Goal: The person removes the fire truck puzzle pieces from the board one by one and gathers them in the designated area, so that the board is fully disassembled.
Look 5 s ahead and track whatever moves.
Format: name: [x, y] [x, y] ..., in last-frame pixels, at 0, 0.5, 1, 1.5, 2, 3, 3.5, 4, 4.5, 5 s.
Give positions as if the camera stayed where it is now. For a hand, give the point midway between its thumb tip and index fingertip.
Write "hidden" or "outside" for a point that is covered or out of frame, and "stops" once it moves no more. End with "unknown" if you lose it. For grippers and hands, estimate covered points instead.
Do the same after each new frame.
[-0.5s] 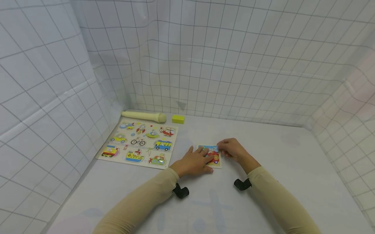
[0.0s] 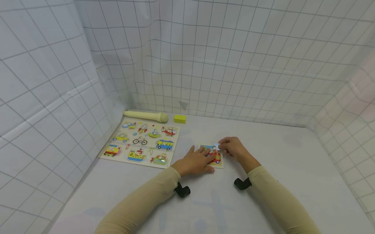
blue sky corner puzzle piece: [217, 146] [235, 145] [257, 145] [258, 149] stops
red and yellow puzzle piece: [218, 157] [218, 157] [218, 157] [218, 157] [218, 157] [218, 157] [217, 156] [225, 151] [259, 155] [258, 156]
right hand: [212, 145] [231, 143] [252, 144] [253, 148] [252, 145] [213, 154] [213, 154] [222, 149] [254, 153] [253, 154]

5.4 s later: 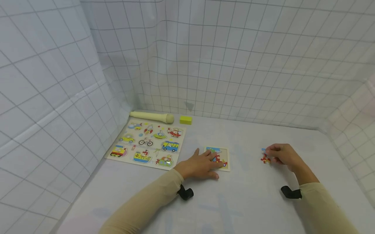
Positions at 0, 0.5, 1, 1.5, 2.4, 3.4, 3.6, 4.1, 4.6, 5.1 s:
corner puzzle piece with wheel: [225, 165] [225, 165] [225, 165] [225, 165] [224, 164] [250, 169] [265, 173] [271, 171] stops
left hand: [215, 171] [215, 170] [210, 165] [211, 171] [211, 171] [210, 171] [211, 171] [211, 171] stops
right hand: [259, 152] [242, 149] [227, 153] [220, 161] [220, 163] [245, 166] [261, 170] [266, 169] [259, 153] [222, 150]

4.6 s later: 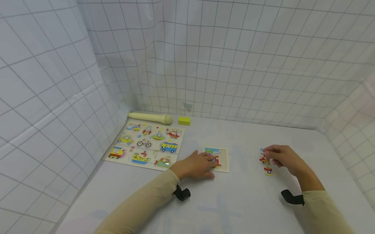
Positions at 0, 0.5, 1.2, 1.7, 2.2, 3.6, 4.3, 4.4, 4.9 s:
blue and green edge puzzle piece: [216, 151] [216, 151] [216, 151] [215, 150] [217, 149] [251, 149] stops
right hand: [258, 153] [220, 151] [214, 151] [213, 151] [215, 149] [250, 148] [251, 147] [252, 146] [235, 146]

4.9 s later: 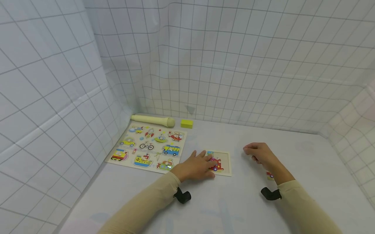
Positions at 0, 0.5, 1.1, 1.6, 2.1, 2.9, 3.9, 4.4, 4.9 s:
red and blue center puzzle piece: [218, 162] [218, 162] [218, 162] [218, 162] [218, 161] [250, 155] [256, 162] hidden hidden
right hand: [238, 150] [225, 153] [215, 158] [214, 160] [214, 158] [246, 152] [251, 158] [235, 155] [223, 157]

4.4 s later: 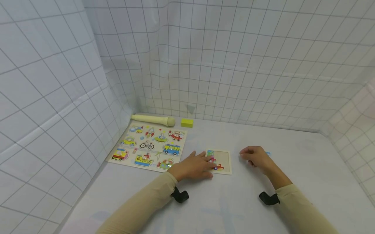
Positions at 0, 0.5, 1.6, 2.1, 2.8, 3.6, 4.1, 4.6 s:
red edge puzzle piece with wheel: [219, 168] [219, 168] [219, 168] [217, 167] [221, 165] [253, 168] [258, 171] [259, 171]
left hand: [209, 171] [207, 164] [207, 162] unknown
right hand: [235, 154] [224, 156] [214, 165] [215, 165] [219, 163] [250, 165] [254, 169] [247, 159]

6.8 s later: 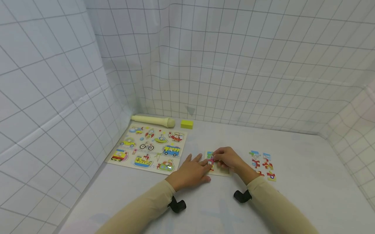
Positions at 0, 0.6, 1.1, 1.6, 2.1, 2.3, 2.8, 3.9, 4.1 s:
green and blue corner puzzle piece: [210, 155] [211, 154] [222, 151] [242, 148] [241, 151] stops
right hand: [207, 156] [207, 155] [219, 151] [239, 148] [238, 151] [236, 150] [217, 156] [207, 160] [208, 159]

